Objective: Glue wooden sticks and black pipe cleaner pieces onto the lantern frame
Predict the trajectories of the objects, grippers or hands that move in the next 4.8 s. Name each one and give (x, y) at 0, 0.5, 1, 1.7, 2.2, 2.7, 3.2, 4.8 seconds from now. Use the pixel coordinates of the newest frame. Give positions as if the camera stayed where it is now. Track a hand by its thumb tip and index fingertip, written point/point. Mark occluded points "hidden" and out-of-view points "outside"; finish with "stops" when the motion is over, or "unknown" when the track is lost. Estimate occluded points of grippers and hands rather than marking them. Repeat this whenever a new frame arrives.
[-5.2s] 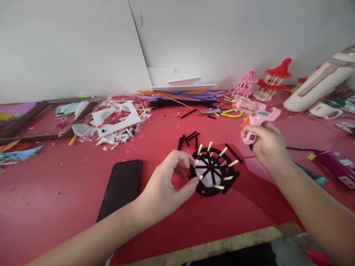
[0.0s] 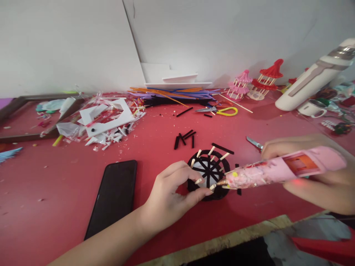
pink hot glue gun: hidden (239, 136) (232, 140) stops
short black pipe cleaner piece: (187, 134) (187, 134) (187, 134) (184, 135) (190, 117) (201, 183) (199, 189) (200, 193)
left hand: (210, 190)/(203, 185) (208, 190)/(201, 187) (208, 191)/(201, 187) (206, 190)/(199, 186) (208, 190)/(200, 186) (205, 188)/(196, 185) (206, 188)/(197, 184) (207, 189)/(199, 181)

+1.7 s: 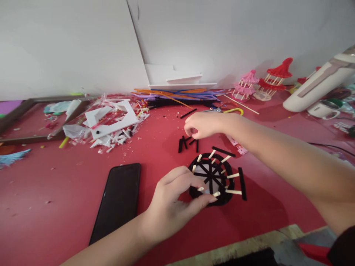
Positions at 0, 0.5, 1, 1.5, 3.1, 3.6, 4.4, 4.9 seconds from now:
black round lantern frame with wooden sticks: (211, 178) (212, 178) (213, 184) (213, 185) (211, 184) (211, 180) stops
short black pipe cleaner piece: (189, 138) (198, 122) hidden (214, 210) (215, 214) (215, 209) (215, 204) (215, 202)
right hand: (196, 135)/(191, 139) (204, 125)/(203, 124) (218, 186)/(221, 189) (215, 182)/(219, 190) (218, 181)/(212, 185) unknown

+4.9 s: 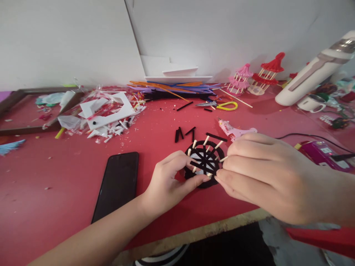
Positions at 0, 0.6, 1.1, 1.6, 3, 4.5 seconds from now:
right hand: (226, 177)/(235, 189) (223, 183)/(206, 170) (224, 181)/(203, 173) (234, 171)/(221, 156) (237, 158)/(237, 158) (219, 163)/(216, 166)

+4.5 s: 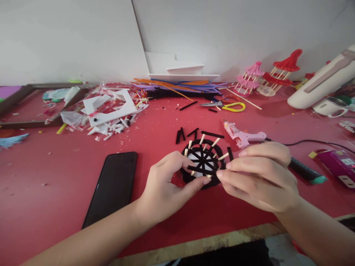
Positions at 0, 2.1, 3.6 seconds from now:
pink hot glue gun: (240, 136) (287, 152) (283, 164)
right hand: (223, 171)/(219, 175) (284, 158)/(266, 156) (272, 162)/(270, 164)

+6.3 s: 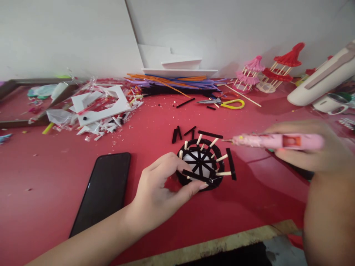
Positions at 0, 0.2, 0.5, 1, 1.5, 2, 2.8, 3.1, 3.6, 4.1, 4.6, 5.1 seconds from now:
black round lantern frame with wooden sticks: (201, 164) (201, 164) (201, 165) (199, 167) (199, 169) (199, 168) (198, 169) (198, 169) (199, 169) (198, 172) (196, 171) (191, 176)
short black pipe cleaner piece: (196, 177) (196, 176) (195, 175) (193, 179) (191, 180) (189, 177) (189, 180) (191, 179) (189, 172) (183, 169) (183, 155) (182, 153)
left hand: (202, 181)/(189, 178) (200, 181)/(189, 177) (199, 181)/(189, 177) (205, 191)/(187, 180) (204, 192)/(187, 181) (200, 189)/(186, 179) (201, 192)/(184, 180) (201, 193)/(185, 179) (198, 188)/(184, 174) (183, 176)/(176, 177) (173, 174)/(176, 167) (178, 185)/(173, 163)

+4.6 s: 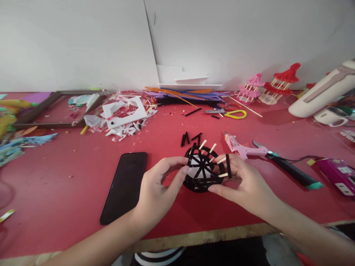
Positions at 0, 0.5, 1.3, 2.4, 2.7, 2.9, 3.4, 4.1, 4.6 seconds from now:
black round lantern frame with wooden sticks: (202, 168) (197, 172) (197, 173) (197, 170) (199, 177) (197, 179) (197, 171) stops
short black pipe cleaner piece: (191, 154) (191, 153) (185, 185) hidden hidden hidden hidden hidden hidden
short black pipe cleaner piece: (199, 140) (199, 140) (199, 140) (195, 131) hidden hidden hidden hidden hidden
left hand: (184, 169)/(186, 164) (187, 178)/(183, 161) (185, 178)/(186, 158) (185, 177)/(186, 161) (185, 177)/(187, 162) (185, 176)/(187, 161) (185, 175)/(187, 161) (187, 178)/(189, 161) (188, 178)/(190, 161)
right hand: (210, 188)/(215, 165) (207, 200)/(209, 177) (222, 200)/(214, 179) (199, 128)/(197, 135) (184, 148)/(193, 159) (185, 153)/(194, 166) (196, 151)/(191, 141) (187, 177)/(190, 152) (187, 173)/(189, 151)

